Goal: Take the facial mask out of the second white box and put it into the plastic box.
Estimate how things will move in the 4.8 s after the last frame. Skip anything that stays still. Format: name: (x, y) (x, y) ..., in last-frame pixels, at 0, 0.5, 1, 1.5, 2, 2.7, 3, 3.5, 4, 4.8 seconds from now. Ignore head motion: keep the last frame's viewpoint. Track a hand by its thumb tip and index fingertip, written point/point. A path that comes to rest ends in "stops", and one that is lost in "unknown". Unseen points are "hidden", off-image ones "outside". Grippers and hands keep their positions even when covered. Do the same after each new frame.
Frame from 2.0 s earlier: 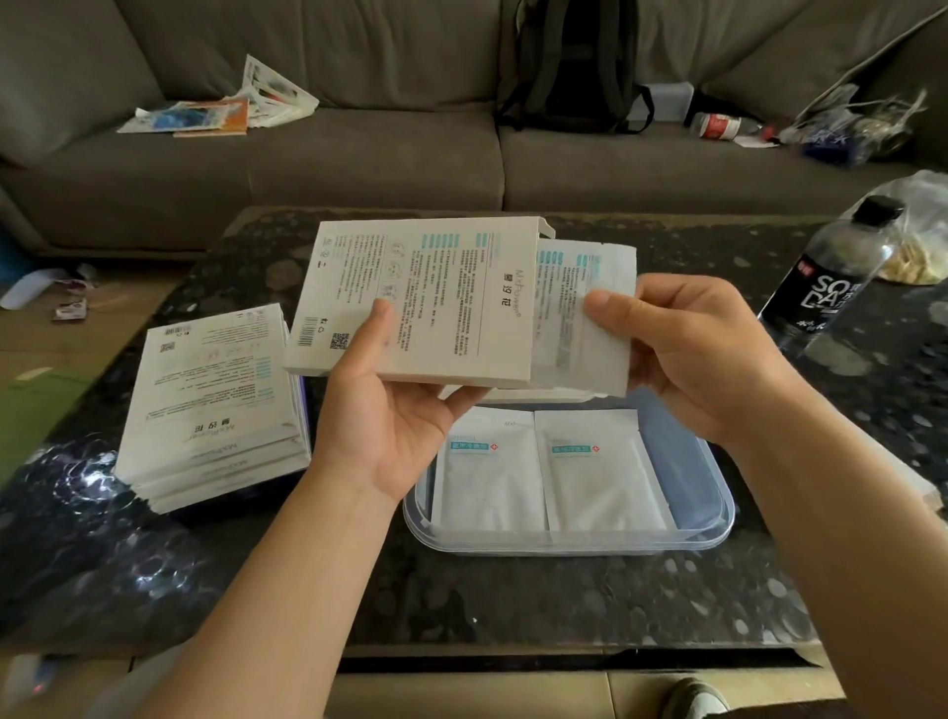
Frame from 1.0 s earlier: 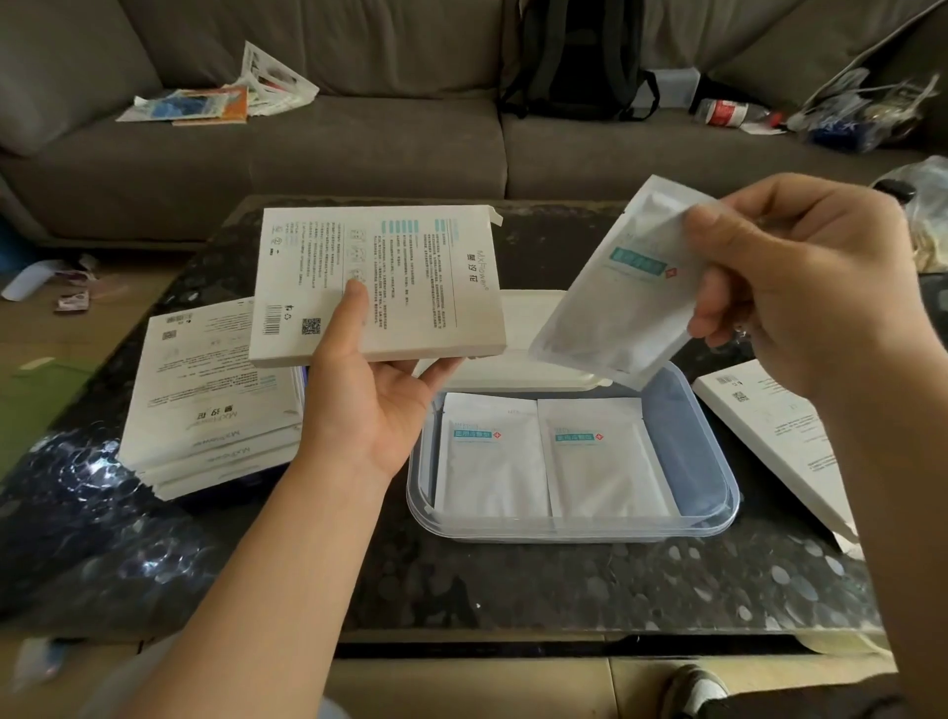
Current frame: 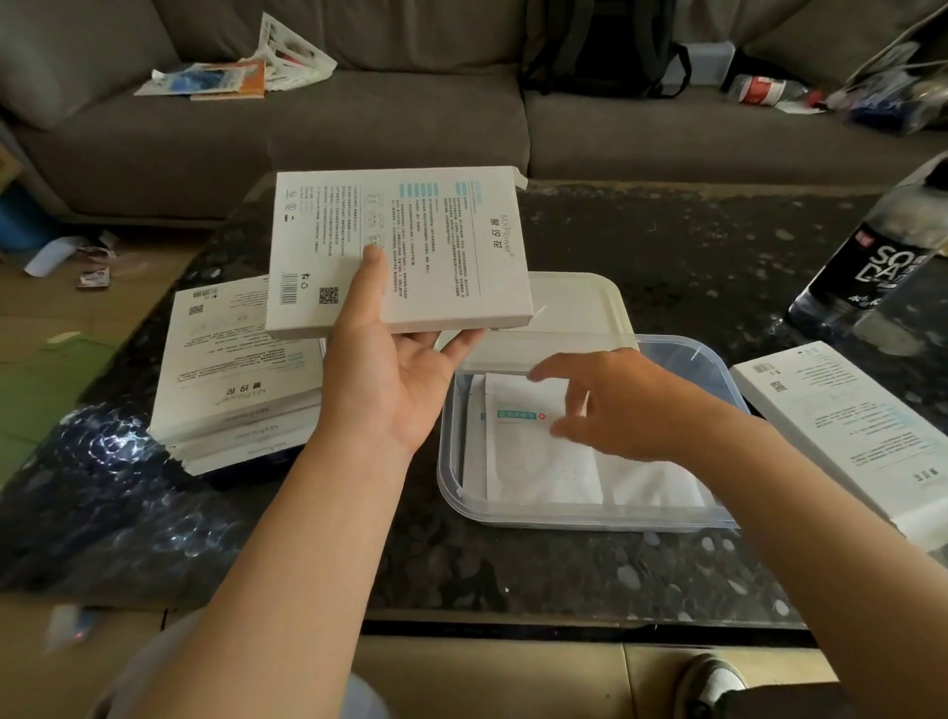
white facial mask box: (400, 249) (408, 250) (413, 250) (410, 247) (415, 248) (487, 271) (503, 274) (475, 269) (470, 269) (437, 252)
white facial mask sachet: (539, 442) (526, 446) (516, 447) (506, 452) (528, 448) stops
white facial mask sachet: hidden hidden hidden hidden hidden hidden hidden (619, 304) (646, 280) (735, 301)
white facial mask sachet: hidden hidden hidden hidden hidden hidden hidden hidden (592, 277) (555, 259)
left hand: (394, 260)/(395, 245) (398, 260)/(403, 246) (403, 261)/(408, 247) (401, 258)/(407, 245) (404, 257)/(415, 237) (473, 275)/(486, 244) (488, 285)/(497, 250) (463, 278)/(474, 253) (440, 277)/(471, 261) (409, 263)/(433, 245)
right hand: (541, 426)/(524, 370) (549, 492)/(516, 403) (530, 492)/(505, 403) (500, 491)/(466, 415) (570, 352)/(550, 354) (571, 307)/(576, 302) (574, 317)/(575, 295) (603, 300)/(600, 313) (645, 230)/(608, 273) (769, 225)/(797, 237)

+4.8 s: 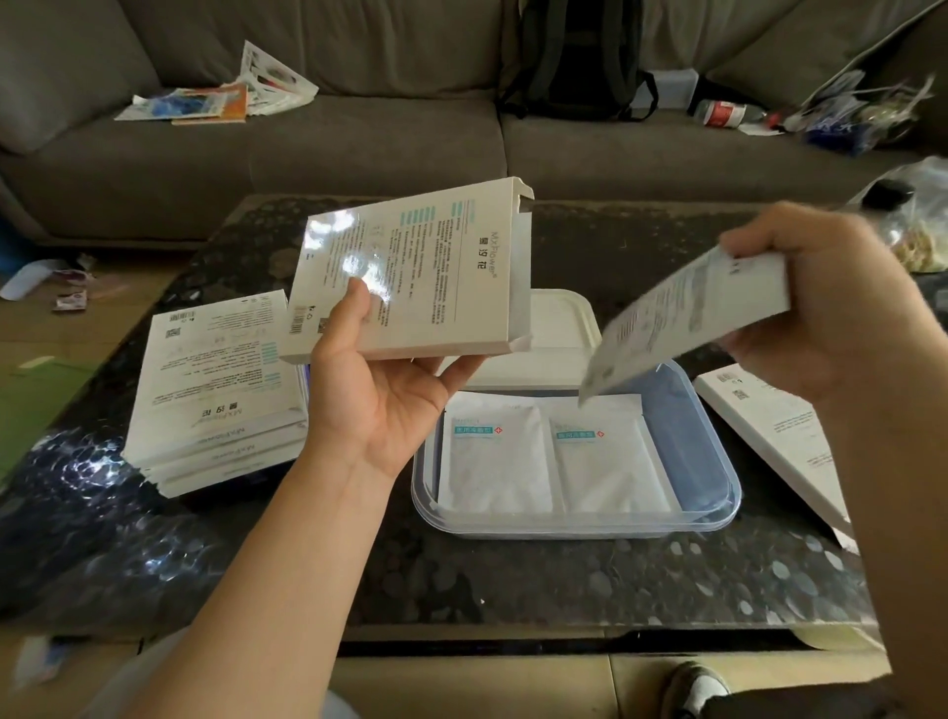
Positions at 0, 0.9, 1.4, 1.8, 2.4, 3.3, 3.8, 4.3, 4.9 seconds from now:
white facial mask box: (407, 274) (416, 277) (418, 276) (423, 280) (426, 279) (430, 279) (429, 279) (431, 279) (437, 284)
white facial mask sachet: (684, 316) (585, 393) (599, 427) (600, 446) (607, 455) (587, 454) (584, 456) (587, 458) (617, 460)
white facial mask sachet: (520, 279) (534, 287) (539, 288) (544, 293) (547, 294) (551, 295) (551, 297) (554, 297) (561, 308)
left hand: (380, 285)/(404, 267) (390, 286)/(409, 270) (391, 287)/(410, 273) (398, 288)/(420, 275) (400, 288)/(420, 273) (400, 286)/(423, 273) (401, 286)/(424, 273) (403, 287)/(425, 272) (409, 285)/(434, 264)
right hand: (711, 246)/(733, 257) (567, 384)/(571, 367) (564, 455)/(568, 408) (562, 461)/(562, 402) (566, 464)/(565, 437) (540, 478)/(555, 435) (544, 508)/(544, 413) (569, 507)/(556, 404) (582, 295)/(587, 307)

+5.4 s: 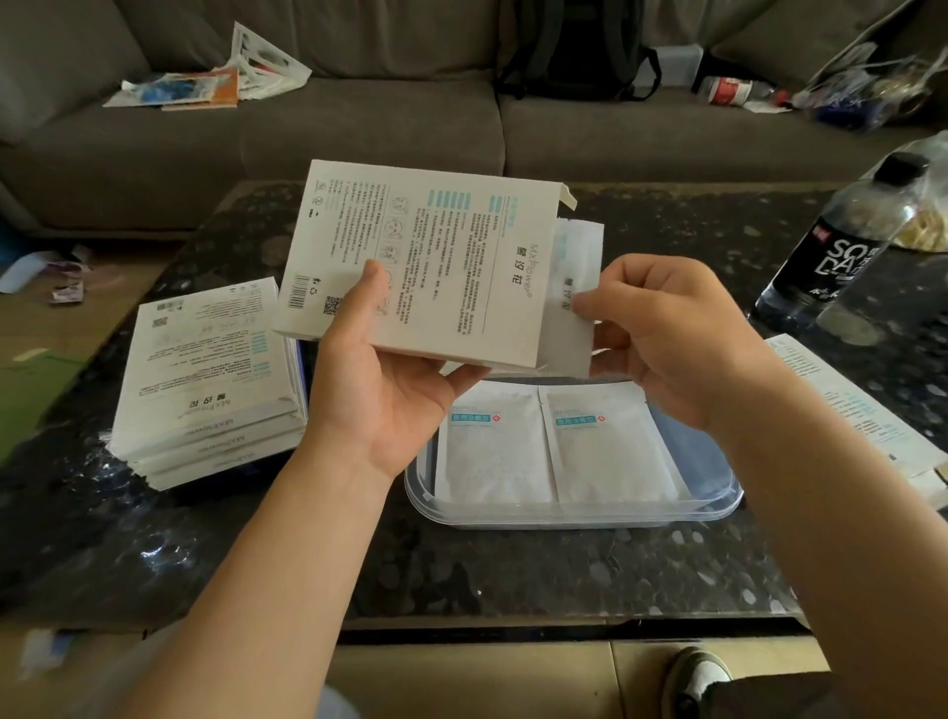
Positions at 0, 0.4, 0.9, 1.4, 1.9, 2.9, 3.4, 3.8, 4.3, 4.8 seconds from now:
white facial mask box: (421, 262) (389, 261) (376, 264) (351, 261) (345, 254) (365, 249) (371, 250) (373, 250) (386, 255) (455, 272)
white facial mask sachet: (570, 297) (584, 267) (597, 244) (610, 273) (526, 415) (494, 444) (492, 444) (484, 449) (486, 448) (505, 447)
left hand: (394, 270)/(422, 248) (376, 269)/(398, 253) (366, 269)/(377, 257) (344, 268)/(350, 255) (334, 265)/(349, 255) (349, 266)/(365, 251) (353, 266)/(369, 249) (352, 263)/(371, 247) (364, 268)/(383, 251) (417, 271)/(449, 254)
right hand: (568, 293)/(586, 317) (634, 260)/(628, 235) (650, 216)/(668, 179) (658, 221)/(670, 213) (531, 356)/(531, 355) (515, 491)/(481, 406) (476, 488)/(453, 396) (467, 493)/(440, 411) (467, 490)/(444, 412) (627, 289)/(607, 295)

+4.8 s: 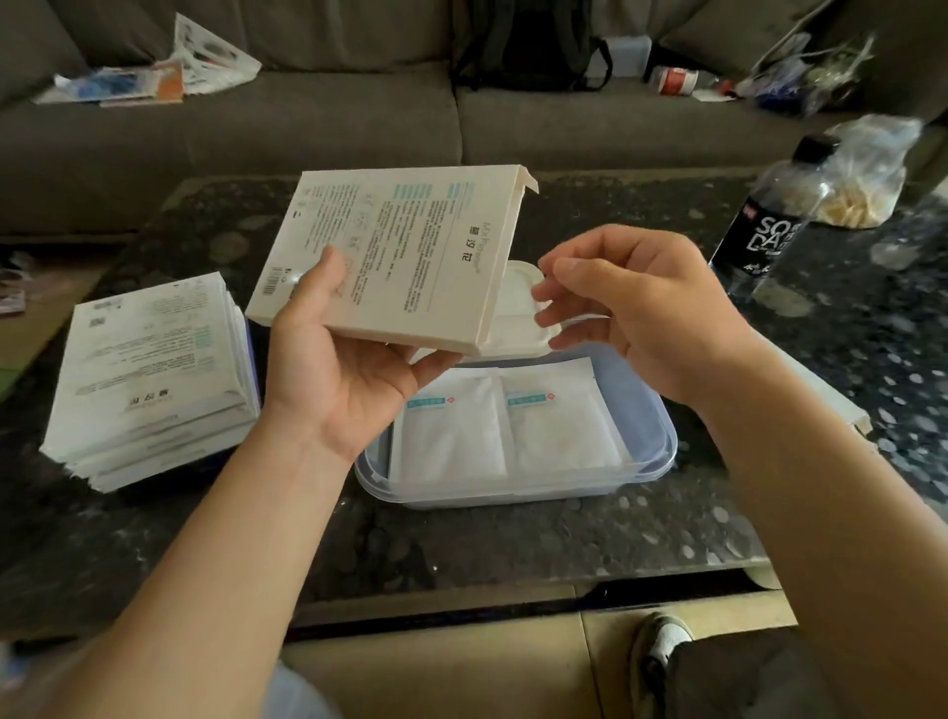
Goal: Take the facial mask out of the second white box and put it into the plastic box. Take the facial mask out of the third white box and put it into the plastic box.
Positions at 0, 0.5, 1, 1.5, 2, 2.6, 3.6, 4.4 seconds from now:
white facial mask box: (391, 255) (644, 301) (886, 326) (810, 369) (809, 380) (774, 375) stops
white facial mask box: (147, 363) (147, 363) (147, 363) (147, 363) (147, 363) (147, 363) (229, 337) (233, 308)
left hand: (352, 255)/(388, 238) (565, 263)/(579, 262) (802, 336)/(801, 321) (735, 382)/(730, 381) (733, 376)/(708, 379) (641, 274)/(610, 252) (108, 359)/(96, 346) (52, 338)/(47, 295)
right hand: (559, 266)/(541, 273) (725, 252)/(713, 273) (935, 318)/(910, 325) (860, 367)/(851, 362) (860, 382)/(864, 385) (672, 238)/(661, 232) (214, 420)/(192, 358) (249, 366)/(232, 339)

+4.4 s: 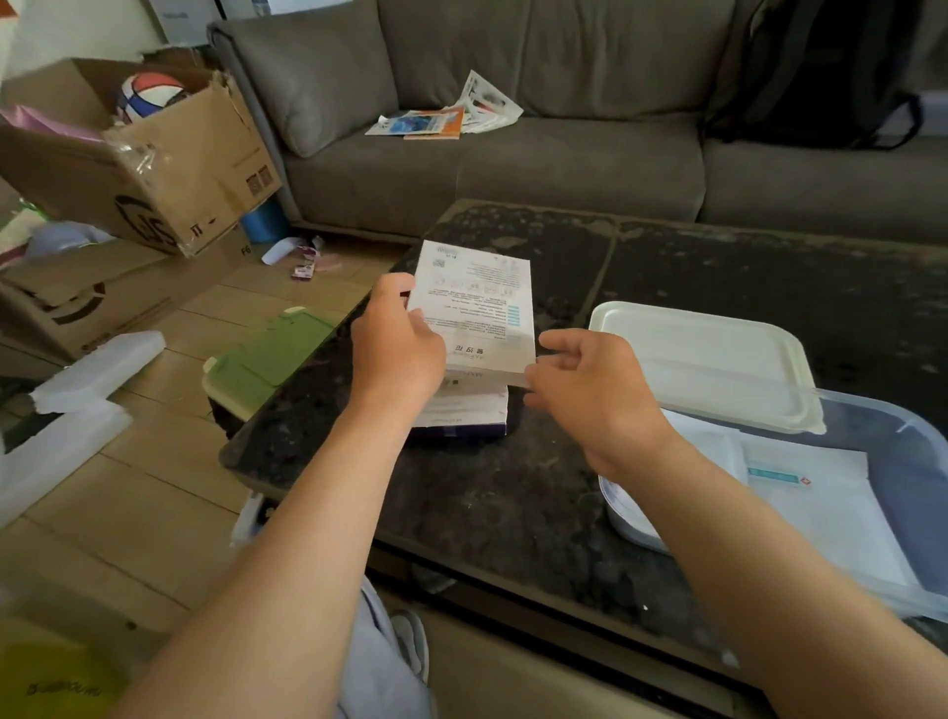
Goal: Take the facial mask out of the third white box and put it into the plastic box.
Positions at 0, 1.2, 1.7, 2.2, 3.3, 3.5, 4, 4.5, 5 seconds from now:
white facial mask box: (471, 310) (682, 331) (671, 314) (649, 304) (653, 310) (634, 305) (613, 309) (630, 316) (648, 317)
left hand: (407, 308)/(410, 277) (729, 345)/(719, 313) (751, 364)/(731, 295) (727, 352)/(699, 291) (725, 368)/(698, 304) (704, 353)/(681, 294) (674, 328)/(646, 284) (696, 333)/(669, 286) (707, 341)/(689, 291)
right hand: (531, 364)/(524, 339) (834, 373)/(821, 363) (776, 349)/(842, 332) (769, 346)/(804, 358) (790, 368)/(783, 391) (814, 368)/(793, 364) (851, 392)/(837, 385) (856, 314)/(842, 336) (823, 352)/(808, 347)

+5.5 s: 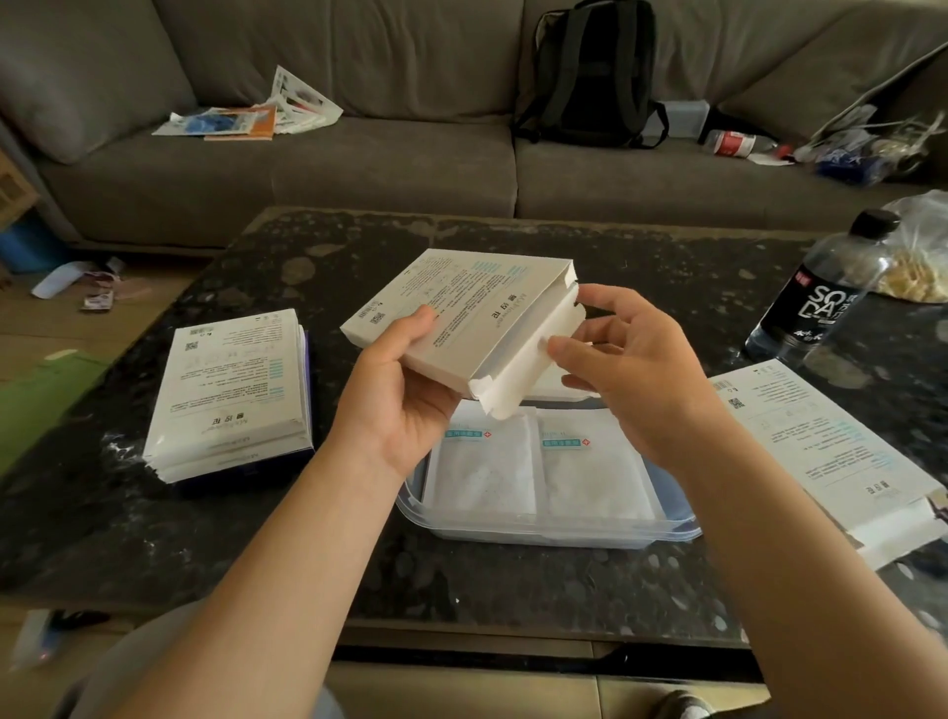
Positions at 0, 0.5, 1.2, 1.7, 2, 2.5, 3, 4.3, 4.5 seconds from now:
white facial mask box: (462, 316) (480, 317) (482, 326) (471, 330) (421, 305) (408, 302) (423, 307) (446, 297) (447, 301)
left hand: (437, 314)/(437, 295) (448, 315)/(478, 305) (456, 319)/(475, 309) (457, 326)/(465, 310) (437, 316)/(431, 289) (427, 313)/(414, 285) (431, 311)/(424, 286) (467, 320)/(460, 282) (464, 324)/(455, 287)
right hand: (545, 340)/(564, 292) (535, 336)/(570, 288) (614, 292)/(595, 289) (597, 300)/(570, 292) (525, 343)/(501, 352) (482, 375)/(486, 368) (513, 334)/(499, 330) (534, 333)/(503, 328) (525, 343)/(518, 346)

